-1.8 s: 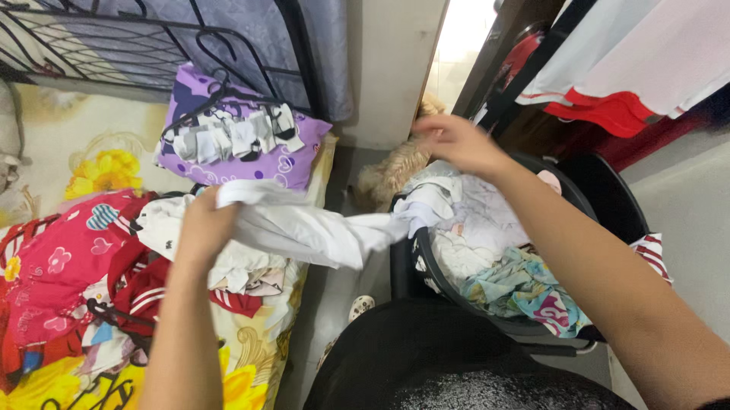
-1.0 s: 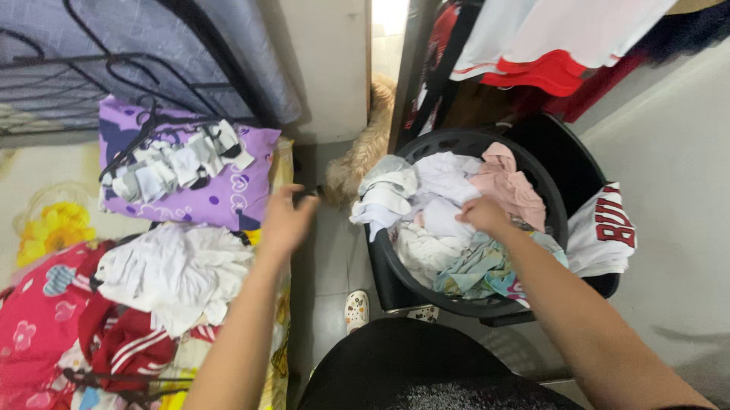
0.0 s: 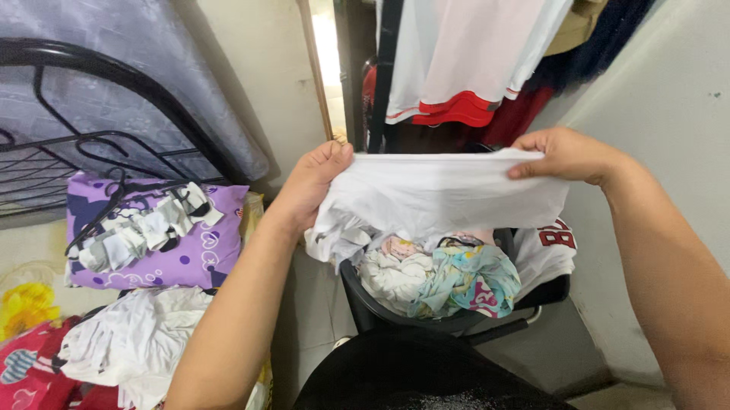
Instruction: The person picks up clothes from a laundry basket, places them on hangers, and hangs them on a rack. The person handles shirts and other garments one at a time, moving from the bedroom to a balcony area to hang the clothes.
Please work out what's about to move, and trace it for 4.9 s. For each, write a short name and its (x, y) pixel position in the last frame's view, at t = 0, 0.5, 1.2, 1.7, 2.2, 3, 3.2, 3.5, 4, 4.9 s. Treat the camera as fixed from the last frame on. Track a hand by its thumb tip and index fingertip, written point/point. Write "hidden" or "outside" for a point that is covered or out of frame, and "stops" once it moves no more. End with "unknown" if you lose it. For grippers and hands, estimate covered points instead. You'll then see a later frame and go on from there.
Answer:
white garment: (433, 196) (232, 213) (225, 273) (142, 323) (142, 323) (142, 323) (142, 323) (142, 323) (142, 323) hidden
white undershirt: (398, 201) (398, 201) (398, 201) (398, 201) (405, 203) (440, 181) (493, 187) (485, 196) (426, 220) (202, 356)
white shirt: hidden hidden hidden hidden hidden hidden hidden hidden (383, 287) (361, 302)
left hand: (351, 145)/(346, 162) outside (144, 297)/(140, 276) (213, 250)/(201, 241) (369, 253)/(367, 237) (414, 243)/(399, 200) (428, 226)/(421, 211) (405, 205)/(407, 201) (308, 170)/(316, 171) (64, 349)/(112, 320)
right hand: (515, 174)/(510, 164) (412, 191)/(396, 174) (275, 205)/(270, 197) (434, 224)/(431, 213) (430, 239)/(434, 215) (460, 153)/(455, 156) (512, 99)/(497, 107) (547, 105)/(534, 119) (542, 183)/(535, 180) (370, 232)/(355, 217)

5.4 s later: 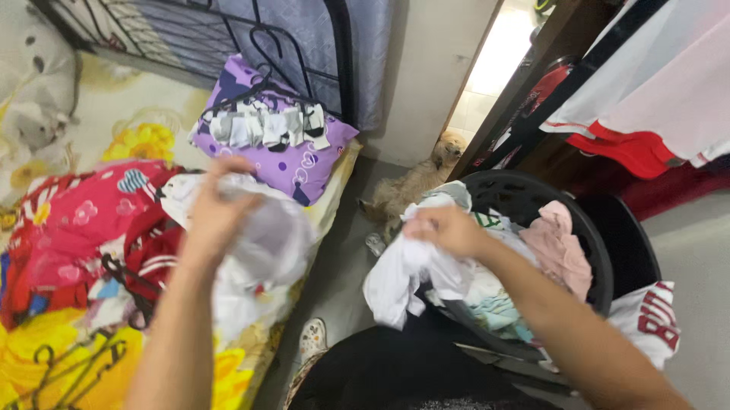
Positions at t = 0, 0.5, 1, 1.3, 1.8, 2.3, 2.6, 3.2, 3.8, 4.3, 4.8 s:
white undershirt: (260, 245) (163, 193) hidden hidden hidden hidden hidden hidden hidden hidden hidden
white shirt: (411, 271) (289, 216) (254, 188) (248, 162) (258, 162) (184, 192) (211, 210) (220, 174) (202, 206) (187, 179) (225, 186)
left hand: (264, 201)/(253, 171) (253, 209)/(263, 196) (163, 141)/(186, 159) (130, 133)/(174, 149) (137, 166)/(171, 178) (107, 104)/(136, 115) (57, 132)/(107, 145) (83, 133)/(133, 147) (134, 154)/(162, 144) (104, 182)/(120, 175) (141, 201)/(136, 198)
right hand: (410, 236)/(407, 232) (345, 131)/(346, 138) (378, 182)/(380, 179) (393, 76)/(381, 83) (381, 29)/(380, 24) (234, 194)/(219, 172) (261, 111)/(255, 124) (256, 98)/(234, 123) (272, 174)/(269, 168) (291, 109)/(264, 111) (274, 118)/(259, 99)

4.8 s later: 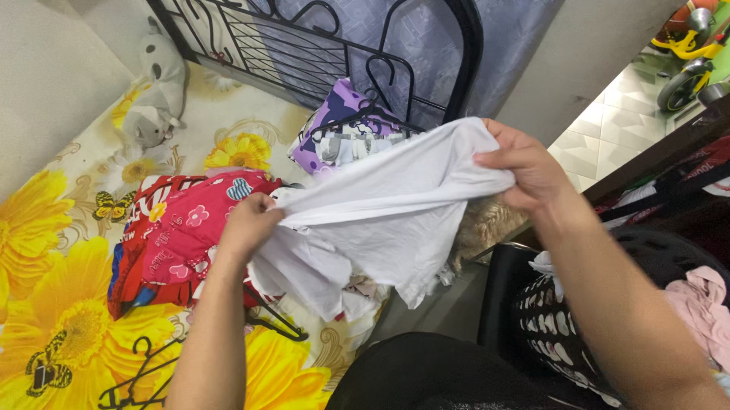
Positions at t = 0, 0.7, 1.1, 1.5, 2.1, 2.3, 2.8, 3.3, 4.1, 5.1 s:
white shirt: (376, 211) (353, 225) (348, 242) (309, 232) (302, 220) stops
grey and white sock: (442, 272) (442, 272) (442, 272) (442, 272) (434, 254) (436, 256) (421, 252) (435, 278) (579, 302) (565, 251)
white shirt with black collar: (601, 337) (601, 337) (601, 337) (601, 337) (601, 337) (601, 337) (601, 337) (601, 337) (601, 337) (679, 300)
left hand: (282, 212)/(274, 209) (284, 209)/(293, 181) (333, 201)/(334, 198) (315, 189)/(308, 178) (408, 212)/(412, 207) (408, 211)/(412, 206) (407, 214)/(411, 207) (447, 252)/(442, 252) (605, 264)/(599, 266) (570, 275)/(571, 260)
right hand: (466, 158)/(443, 137) (446, 183)/(431, 176) (394, 190)/(381, 183) (444, 258)/(439, 259) (425, 262)/(424, 255) (425, 265)/(426, 256) (423, 258)/(424, 254) (446, 269)/(450, 261) (606, 324)/(578, 324) outside

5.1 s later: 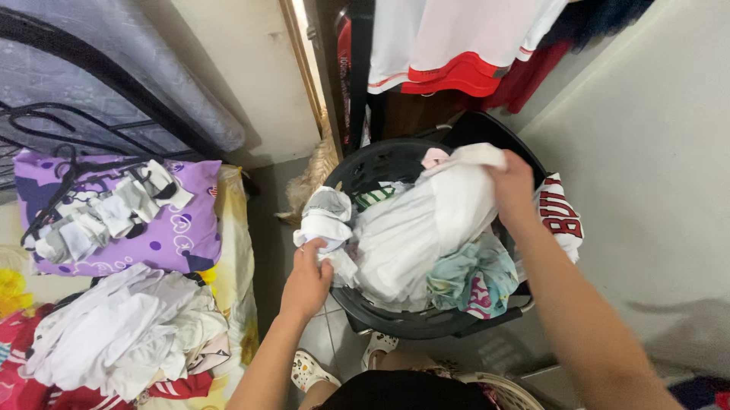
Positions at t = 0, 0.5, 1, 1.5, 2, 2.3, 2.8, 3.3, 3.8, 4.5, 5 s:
bunch of white socks: (326, 225) (321, 229) (330, 229) (332, 235) (321, 241) (306, 253) outside outside outside stops
white sock: hidden hidden (369, 205) (321, 200) hidden hidden hidden hidden hidden hidden hidden
white shirt with black collar: (428, 222) (395, 247) (395, 247) (395, 247) (395, 247) (395, 247) (395, 247) (395, 247) (395, 247) (387, 257) (348, 215)
left hand: (327, 263)/(323, 244) (327, 265)/(318, 243) (326, 257)/(296, 233) (278, 235)/(327, 226) (281, 235)/(309, 228) (291, 252)/(300, 253) outside outside (159, 379)/(151, 363) (333, 283)/(318, 247) (276, 147)/(288, 150)
right hand: (476, 172)/(477, 163) (354, 226)/(354, 208) (383, 192)/(377, 193) (336, 190)/(336, 183) (307, 265)/(313, 235) (301, 293)/(293, 255) outside outside (256, 337)/(254, 324) (390, 242)/(388, 232) (459, 162)/(449, 150)

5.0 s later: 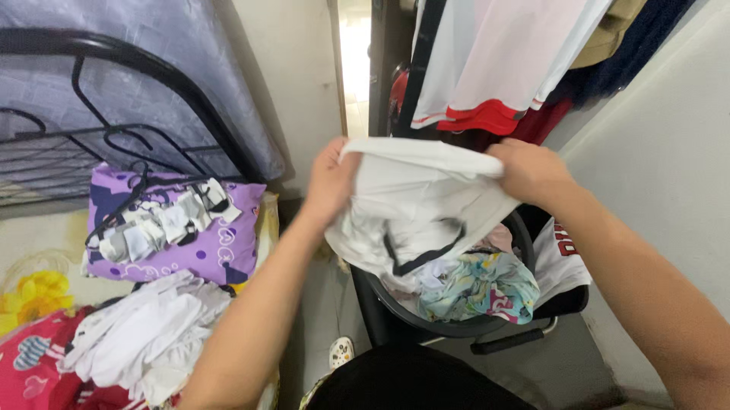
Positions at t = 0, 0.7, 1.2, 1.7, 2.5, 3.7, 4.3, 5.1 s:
white shirt with black collar: (416, 205) (390, 170) (228, 241) (195, 324) (169, 332) stops
white sock: hidden (427, 291) (427, 291) (427, 291) (397, 265) hidden hidden hidden
teal patterned garment: (481, 287) (481, 287) (481, 287) (481, 287) (481, 287) (474, 281) (436, 240) (417, 222)
left hand: (358, 149)/(366, 153) (272, 146)/(288, 107) (143, 244)/(129, 210) (187, 295)/(153, 280) (392, 272)/(386, 255) (322, 296)/(305, 275) (412, 237)/(414, 208) (401, 207)/(399, 200)
right hand: (501, 174)/(493, 164) (484, 95)/(471, 83) (382, 193)/(373, 182) (438, 270)/(443, 252) (399, 265)/(394, 261) (473, 278)/(459, 245) (458, 196)/(442, 204) (501, 261)/(494, 247)

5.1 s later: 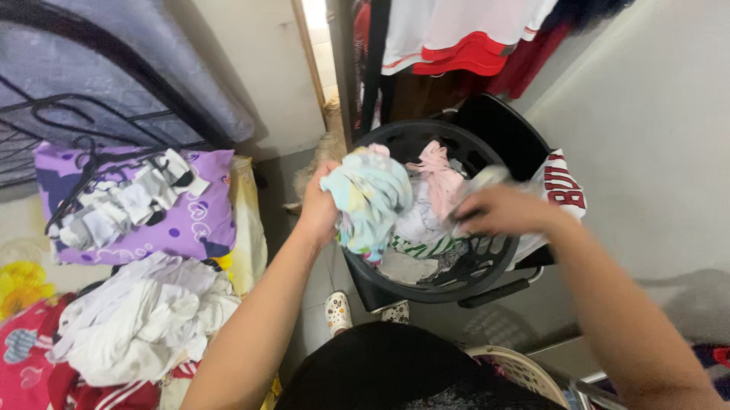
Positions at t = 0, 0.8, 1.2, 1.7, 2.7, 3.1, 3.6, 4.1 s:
teal patterned garment: (367, 199) (408, 255) stops
pink garment: (439, 179) (382, 205) (391, 203) hidden hidden hidden hidden hidden
white garment: (424, 219) (424, 219) (430, 193) (433, 167) (389, 220) (389, 220) (400, 206) (267, 240)
white sock: hidden hidden hidden hidden (425, 206) (401, 155) (167, 402) hidden
left hand: (353, 181)/(350, 173) (375, 285)/(376, 256) (382, 270)/(381, 235) (393, 150)/(399, 146) (366, 270)/(366, 246) (321, 260)/(327, 247) (186, 398)/(196, 408) (159, 374)/(119, 369)
right hand: (464, 231)/(459, 216) (409, 243)/(393, 242) (424, 202)/(429, 195) (474, 120)/(454, 131) (427, 208)/(423, 206) (408, 190)/(393, 186) (402, 230)/(413, 207) (218, 154)/(206, 112)

